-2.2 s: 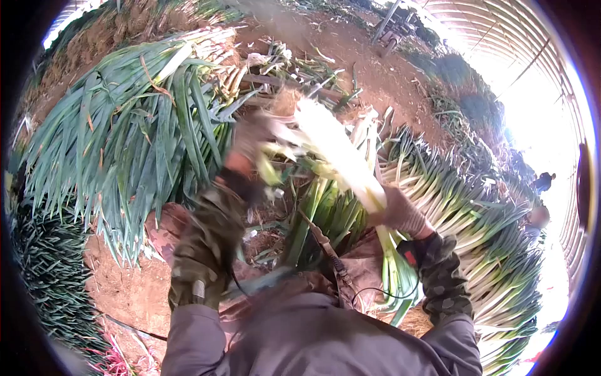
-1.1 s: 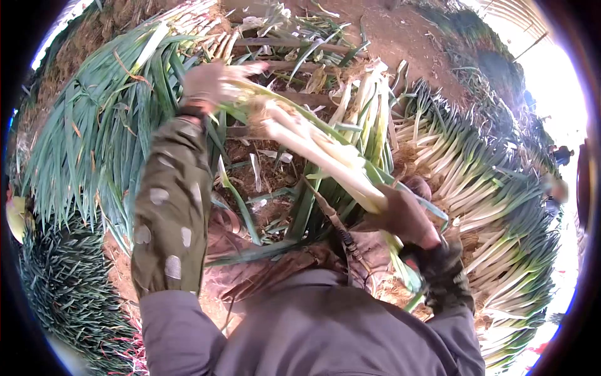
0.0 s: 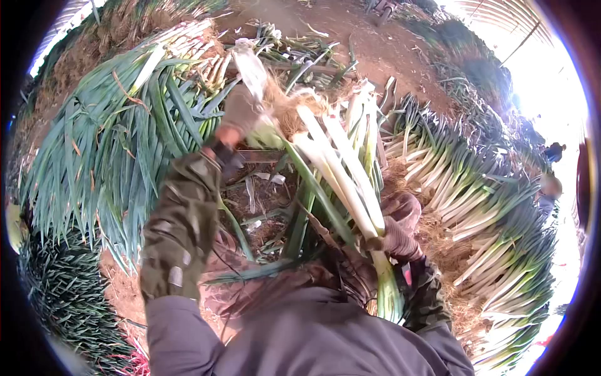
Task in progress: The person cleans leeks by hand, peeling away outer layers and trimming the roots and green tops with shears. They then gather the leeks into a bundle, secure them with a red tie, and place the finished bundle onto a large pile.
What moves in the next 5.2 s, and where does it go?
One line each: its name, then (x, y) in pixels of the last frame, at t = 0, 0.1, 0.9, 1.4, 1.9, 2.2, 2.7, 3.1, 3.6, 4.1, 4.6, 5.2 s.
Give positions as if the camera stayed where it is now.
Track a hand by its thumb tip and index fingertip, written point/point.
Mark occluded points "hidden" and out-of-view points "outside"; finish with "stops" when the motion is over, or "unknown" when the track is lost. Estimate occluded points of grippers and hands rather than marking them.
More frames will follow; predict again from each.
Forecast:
bunch of white-stemmed leeks: (357, 197) (367, 197) (420, 183) (405, 184) (363, 190) (366, 187) (368, 178) (333, 98) (308, 142) (323, 163) (341, 161) (334, 152)
handful of leek skins and leaves: (268, 127) (267, 106) (296, 53) hidden hidden hidden hidden hidden hidden hidden hidden hidden
left hand: (274, 104)/(267, 102) (245, 77)/(237, 75) (319, 42)/(311, 21) (397, 151)/(386, 118) (325, 107)/(323, 104) (272, 68)/(268, 68) (302, 167)/(331, 117) (288, 169)/(288, 158) (312, 194)/(312, 199) (332, 239)/(315, 229) (286, 113)/(284, 116) (321, 159)/(324, 166)
right hand: (365, 245)/(358, 231) (366, 246)/(360, 234) (412, 212)/(412, 189) (396, 221)/(395, 217) (369, 230)/(366, 224) (376, 230)/(375, 220) (387, 199)/(390, 183) (387, 82)/(385, 62) (315, 185)/(302, 190) (319, 202)/(319, 202) (347, 216)/(345, 209) (333, 221)/(333, 209)

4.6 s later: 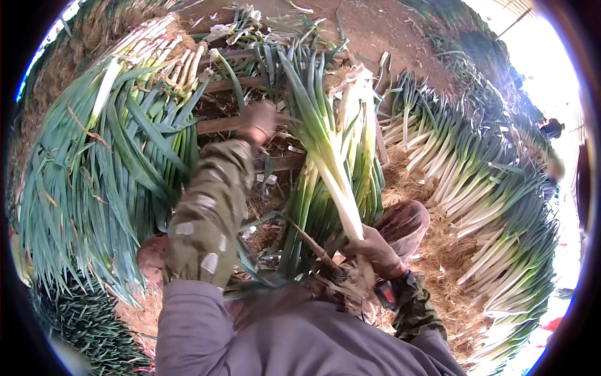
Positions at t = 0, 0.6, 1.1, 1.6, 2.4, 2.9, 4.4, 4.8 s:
bunch of white-stemmed leeks: (336, 180) (327, 168) (502, 136) (517, 263) hidden hidden hidden hidden
bunch of white-stemmed leeks: (324, 174) (324, 174) (324, 174) (324, 174) (324, 174) (302, 174) (256, 142) (246, 148)
left hand: (268, 115)/(266, 117) (312, 184)/(316, 183) (474, 41)/(488, 54) (296, 168)/(290, 167) (303, 185)/(294, 184) (292, 178)/(286, 173) (261, 145)/(259, 140) (270, 147)/(264, 139)
right hand: (345, 248)/(343, 236) (330, 250)/(330, 234) (497, 220)/(514, 202) (499, 268)/(493, 276) (472, 216)/(473, 207) (290, 184)/(297, 184) (276, 142)/(286, 131) (269, 173)/(274, 158)

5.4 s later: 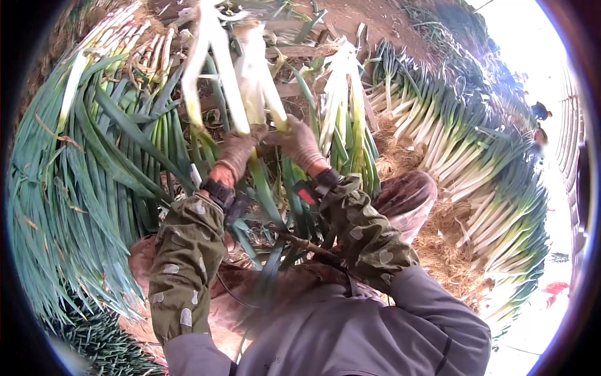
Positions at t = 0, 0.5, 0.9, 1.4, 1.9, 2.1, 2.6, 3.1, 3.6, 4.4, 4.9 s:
bunch of white-stemmed leeks: (254, 122) (256, 129) (277, 128) (278, 124) (300, 121) (292, 128) (307, 140) (319, 145) (343, 146) (348, 149) (369, 127)
handful of leek skins and leaves: hidden hidden hidden hidden hidden hidden (134, 112) (271, 147) (152, 92) (296, 155) (195, 72)
left hand: (263, 125)/(259, 128) (274, 138)/(269, 134) (292, 143)/(290, 136) (287, 147)/(290, 141) (285, 139)/(266, 113) (276, 85)/(256, 54) (165, 51)/(152, 34) (290, 110)/(285, 102) (157, 17)/(153, 17) (330, 101)/(331, 103) (222, 104)/(213, 86)
right hand: (276, 131)/(280, 124) (322, 117)/(334, 114) (287, 95)/(293, 101) (273, 130)/(286, 120) (289, 143)/(303, 129) (282, 158)/(301, 141) (301, 172)/(315, 158) (307, 187)/(316, 163) (332, 192)/(335, 169) (341, 195)/(337, 175) (366, 149)/(367, 133)

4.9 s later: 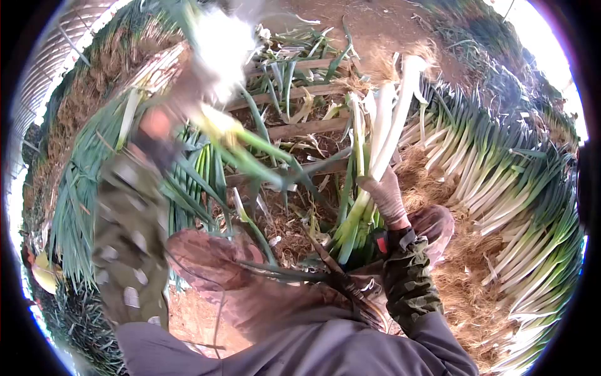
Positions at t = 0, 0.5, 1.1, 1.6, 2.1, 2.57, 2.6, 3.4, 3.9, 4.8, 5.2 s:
bunch of white-stemmed leeks: (380, 160) (378, 155) (365, 157) (357, 156) (363, 151) (337, 147) (337, 149) (531, 198) (542, 298) hidden hidden
small bunch of leeks: (360, 160) (360, 160) (360, 160) (360, 160) (360, 160) (360, 160) (360, 160) (360, 160) (360, 160) (376, 185) (361, 170)
handful of leek skins and leaves: (221, 118) (260, 52) hidden hidden hidden hidden hidden hidden hidden hidden hidden
left hand: (242, 143)/(237, 128) outside (362, 68)/(355, 67) (296, 134)/(292, 98) (379, 157)/(376, 143) (353, 125)/(349, 114) (349, 122)/(345, 111) (476, 142)/(467, 82) (302, 134)/(294, 131) (366, 207)/(357, 202) (348, 191)/(345, 188)
right hand: (362, 181)/(367, 166) (361, 177)/(377, 173) (344, 185)/(368, 177) (343, 187)/(367, 180) (338, 192)/(360, 169) (338, 186)/(344, 173) (341, 185)/(349, 165) unknown

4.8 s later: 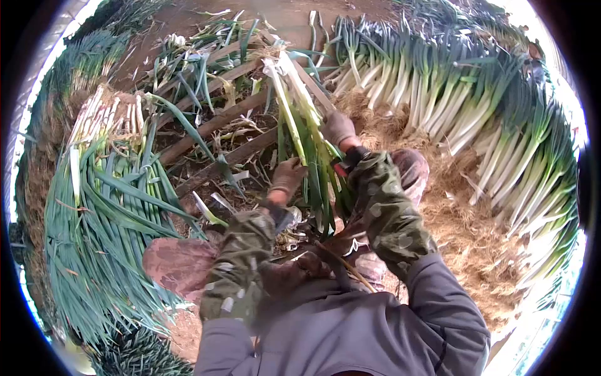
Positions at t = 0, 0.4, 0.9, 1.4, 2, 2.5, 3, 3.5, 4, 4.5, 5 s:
small bunch of leeks: (310, 141) (294, 133) (263, 136) (258, 147) (243, 140) (242, 136) (226, 149) (325, 94) (312, 103) (299, 108) (305, 104)
handful of leek skins and leaves: hidden hidden hidden hidden hidden (200, 150) (156, 131) (113, 130) (185, 101) outside hidden
left hand: (309, 166)/(301, 165) (288, 158)/(286, 156) (228, 178)/(225, 170) (256, 184)/(248, 177) (175, 111)/(174, 97) (189, 111)/(188, 95) (98, 88)/(98, 88) (83, 100)/(79, 96) (190, 66)/(187, 71) (276, 34)/(252, 22) (121, 58)/(119, 48)
right hand: (319, 125)/(326, 121) (297, 139)/(308, 128) (276, 136)/(283, 130) (255, 152)/(257, 149) (253, 168)/(247, 149) (256, 174)/(244, 155) (245, 193)/(248, 168) (328, 131)/(330, 117) (308, 133)/(315, 120) (300, 144)/(310, 132) (305, 132)/(309, 123)

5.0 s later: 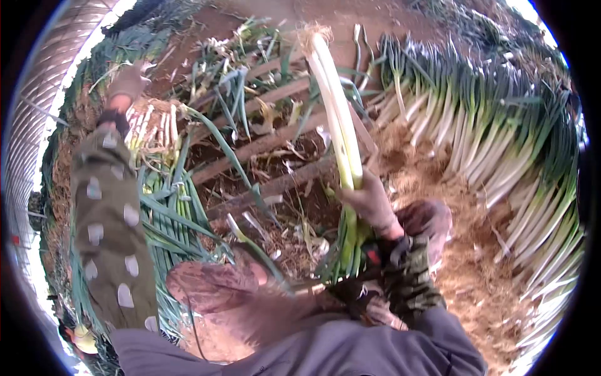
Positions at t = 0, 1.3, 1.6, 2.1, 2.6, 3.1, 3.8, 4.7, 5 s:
small bunch of leeks: (346, 150) (572, 153) hidden hidden hidden hidden hidden hidden hidden
large armful of leafy unpeeled leeks: (164, 207) (164, 207) (164, 207) (164, 207) (164, 207) (164, 207) (150, 211) (166, 191) (229, 185)
left hand: (148, 80)/(145, 68) (275, 110)/(250, 56) (266, 193)/(247, 160) (295, 225)/(288, 207) (219, 213)/(218, 225) (196, 265)/(196, 266) (175, 273)/(148, 260) (198, 238)/(190, 231) (277, 223)/(262, 212)

